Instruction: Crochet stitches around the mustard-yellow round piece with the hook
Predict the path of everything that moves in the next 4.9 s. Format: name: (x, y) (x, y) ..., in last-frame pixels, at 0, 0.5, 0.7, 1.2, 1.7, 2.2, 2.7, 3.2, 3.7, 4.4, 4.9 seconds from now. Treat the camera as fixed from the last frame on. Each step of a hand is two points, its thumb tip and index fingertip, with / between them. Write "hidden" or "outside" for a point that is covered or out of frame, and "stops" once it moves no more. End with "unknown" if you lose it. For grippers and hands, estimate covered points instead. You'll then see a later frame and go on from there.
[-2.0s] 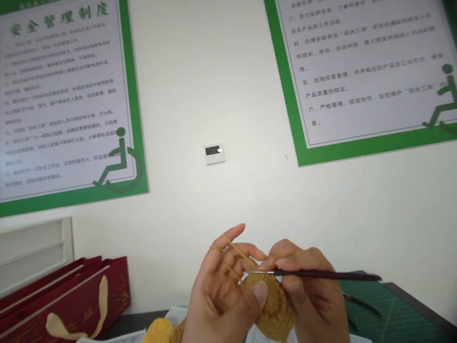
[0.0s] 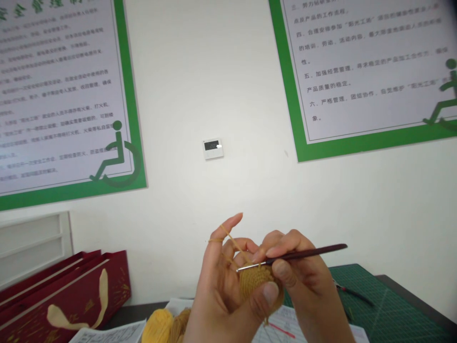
crochet hook with maroon handle: (294, 255) (302, 255) (302, 255) (286, 258) (322, 274) (303, 251) (328, 255) (325, 301) (305, 247) (303, 244) (327, 251)
mustard-yellow round crochet piece: (260, 289) (268, 283) (268, 284) (270, 289) (281, 302) (271, 298) (274, 305) (265, 291) (270, 308) (265, 301) (265, 303)
left hand: (274, 278)/(238, 217) (264, 267)/(230, 218) (265, 269)/(225, 216) (271, 278)/(229, 214) (272, 288)/(261, 225) (268, 287)/(245, 219) (264, 294)/(263, 228) (267, 275)/(252, 223) (263, 295)/(267, 238) (267, 279)/(267, 243) (264, 284)/(266, 246)
right hand: (277, 260)/(274, 262) (282, 258)/(280, 262) (284, 257)/(281, 260) (289, 258)/(280, 264) (303, 278)/(297, 275) (294, 244)/(289, 259) (318, 253)/(305, 258) (279, 268)/(276, 274) (308, 232)/(304, 262) (307, 243)/(294, 253) (320, 257)/(306, 261)

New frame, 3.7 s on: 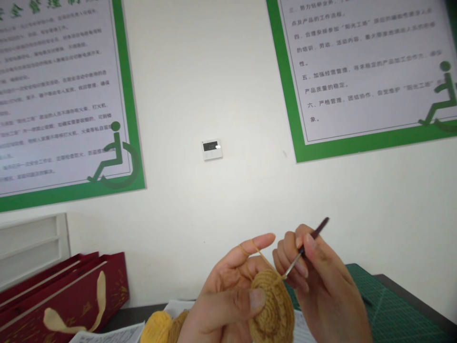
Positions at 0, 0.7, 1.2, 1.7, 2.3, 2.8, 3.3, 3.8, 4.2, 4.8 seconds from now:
crochet hook with maroon handle: (306, 247) (304, 244) (328, 251) (335, 272) (332, 278) (292, 248) (287, 248) (291, 248) (292, 250) (301, 245)
mustard-yellow round crochet piece: (272, 308) (267, 301) (267, 303) (270, 304) (266, 289) (263, 293) (264, 293) (262, 291) (260, 289) (261, 286)
left hand: (265, 295)/(268, 239) (269, 280)/(268, 244) (266, 285)/(267, 246) (268, 287)/(265, 247) (265, 272)/(250, 226) (262, 274)/(266, 254) (270, 274)/(254, 235) (272, 276)/(258, 235) (276, 275)/(261, 236) (278, 276)/(269, 246)
right hand: (308, 232)/(305, 262) (308, 243)/(295, 253) (320, 257)/(307, 260) (311, 278)/(304, 277) (307, 272)/(299, 270) (288, 235)/(287, 266) (279, 233)/(284, 263) (279, 234)/(287, 262) (278, 236)/(287, 262) (283, 233)/(293, 258)

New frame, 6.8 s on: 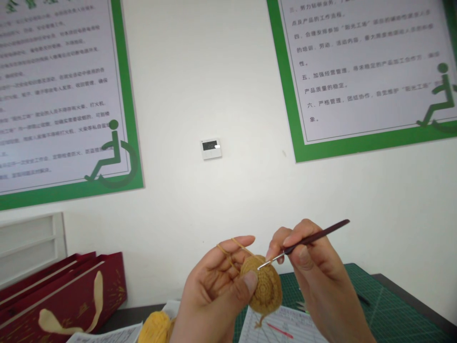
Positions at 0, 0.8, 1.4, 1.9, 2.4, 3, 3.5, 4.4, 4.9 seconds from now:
crochet hook with maroon handle: (303, 243) (326, 256) (342, 298) (311, 308) (332, 300) (312, 308) (319, 295) (351, 292) (330, 309)
left hand: (258, 268)/(251, 240) (256, 269)/(247, 240) (255, 265)/(247, 240) (254, 267)/(250, 238) (254, 269)/(247, 238) (259, 271)/(248, 238) (264, 274)/(249, 237) (259, 268)/(244, 223) (258, 266)/(247, 229)
right hand: (296, 243)/(289, 248) (304, 261)/(296, 263) (302, 285)/(293, 280) (298, 311)/(298, 295) (305, 292)/(303, 279) (299, 305)/(307, 292) (303, 289)/(301, 285) (309, 282)/(303, 277) (307, 305)/(300, 300)

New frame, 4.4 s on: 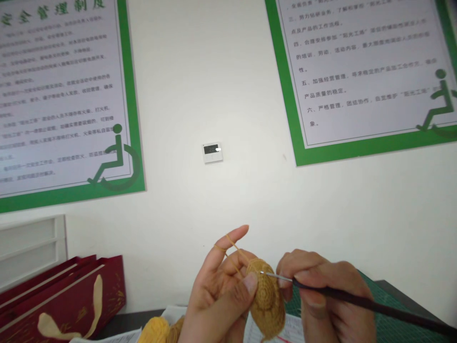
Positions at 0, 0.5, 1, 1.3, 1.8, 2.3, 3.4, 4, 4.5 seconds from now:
crochet hook with maroon handle: (346, 298) (326, 315) (290, 263) (309, 282) (309, 281) (301, 256) (281, 261) (303, 266) (290, 298)
mustard-yellow round crochet piece: (265, 297) (259, 298) (255, 291) (258, 295) (259, 299) (262, 307) (250, 299) (251, 286) (258, 289)
left hand: (258, 274)/(243, 228) (257, 272)/(246, 234) (257, 271)/(252, 244) (268, 278)/(252, 238) (270, 282)/(253, 236) (275, 300)/(258, 230) (268, 291)/(241, 220) (256, 272)/(238, 227) (269, 279)/(245, 231)
right hand: (306, 289)/(301, 283) (304, 311)/(297, 306) (281, 267)/(273, 269) (278, 279)/(274, 276) (284, 284)/(278, 279) (303, 257)/(290, 267) (271, 246)/(275, 274) (280, 261)/(282, 271) (275, 289)/(269, 300)

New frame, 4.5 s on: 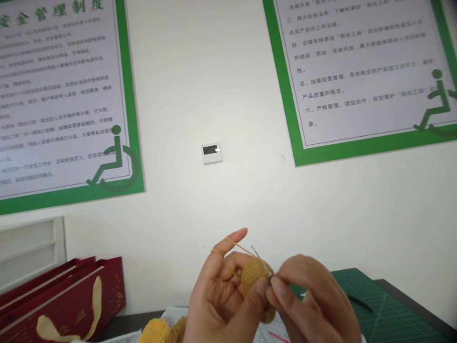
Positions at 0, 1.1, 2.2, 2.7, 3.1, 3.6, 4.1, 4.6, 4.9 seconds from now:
crochet hook with maroon handle: (289, 297) (292, 295) (299, 295) (307, 302) (305, 255) (307, 255) (304, 247) (315, 253) (319, 254)
mustard-yellow round crochet piece: (258, 289) (271, 305) (276, 309) (283, 313) (275, 307) (266, 299) (265, 307) stops
left hand: (268, 279)/(245, 231) (271, 294)/(265, 242) (277, 301)/(266, 241) (279, 305)/(276, 249) unknown
right hand: (274, 289)/(268, 299) (289, 294)/(297, 296) (292, 298)/(296, 291) (309, 296)/(312, 304) (305, 241)/(301, 274) (295, 260)/(290, 261) (308, 246)/(296, 258) (316, 258)/(301, 262) (314, 261)/(301, 265)

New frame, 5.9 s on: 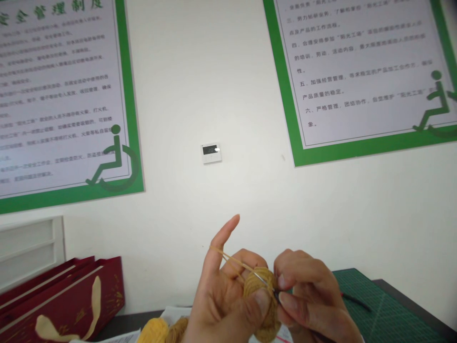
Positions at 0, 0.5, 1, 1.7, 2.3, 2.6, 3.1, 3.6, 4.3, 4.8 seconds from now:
crochet hook with maroon handle: (284, 301) (322, 296) (310, 281) (308, 302) (319, 255) (283, 256) (310, 281) (305, 279) (297, 271) (301, 270)
mustard-yellow round crochet piece: (262, 303) (262, 303) (267, 309) (273, 304) (261, 306) (259, 303) (260, 298) (261, 304) (261, 303) (260, 298)
left hand: (265, 287)/(232, 219) (269, 288)/(223, 214) (269, 301)/(234, 218) (275, 286)/(244, 223) (262, 284)/(234, 218) (260, 284)/(241, 224) (267, 275)/(240, 228) (271, 280)/(245, 229) (268, 280)/(237, 222) (268, 274)/(238, 226)
right hand: (284, 306)/(287, 304) (285, 301)/(278, 297) (294, 300)/(289, 297) (291, 285)/(292, 283) (313, 258)/(299, 266) (282, 250)/(279, 273) (279, 279)/(276, 275) (281, 281)/(278, 278) (288, 280)/(279, 276) (289, 273)/(282, 271)

